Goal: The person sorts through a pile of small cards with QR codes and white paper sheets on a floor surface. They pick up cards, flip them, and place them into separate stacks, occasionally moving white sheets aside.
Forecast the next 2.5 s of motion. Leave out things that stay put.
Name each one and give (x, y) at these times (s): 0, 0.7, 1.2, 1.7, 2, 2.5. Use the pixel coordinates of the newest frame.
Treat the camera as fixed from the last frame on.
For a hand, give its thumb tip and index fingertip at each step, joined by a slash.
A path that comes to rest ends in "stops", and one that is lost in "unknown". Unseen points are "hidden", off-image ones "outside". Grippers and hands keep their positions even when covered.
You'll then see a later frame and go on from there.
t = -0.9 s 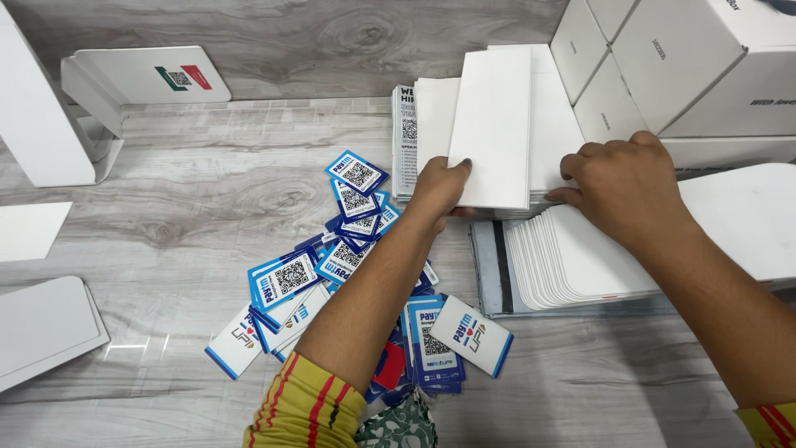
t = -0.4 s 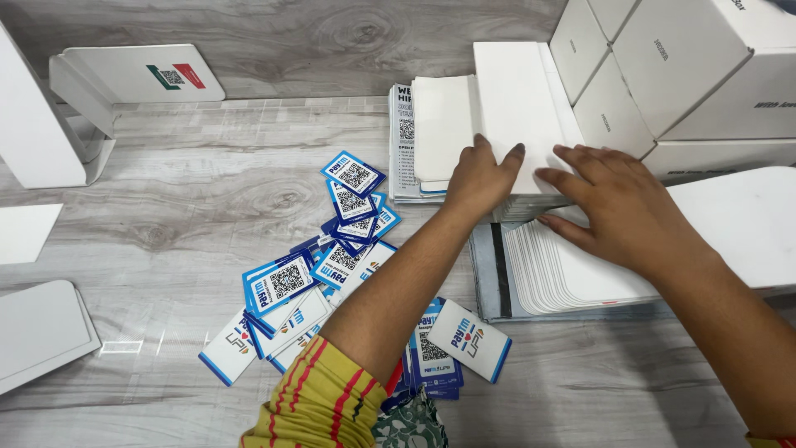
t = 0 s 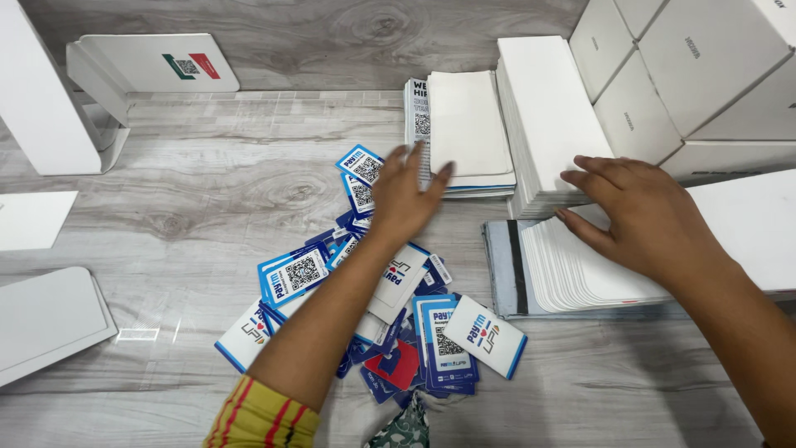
long white paper sheet: (30, 220) (5, 212) (105, 219) (126, 232) (123, 242) (133, 231)
long white paper sheet: hidden outside (79, 221) (147, 223) (191, 209) (225, 222)
left hand: (452, 169)/(419, 144) (138, 196)/(64, 199) (197, 198)/(141, 189) (203, 253)/(173, 190) (246, 233)/(211, 172) (219, 262)/(197, 189)
right hand: (563, 215)/(570, 178) (385, 305)/(386, 251) stops

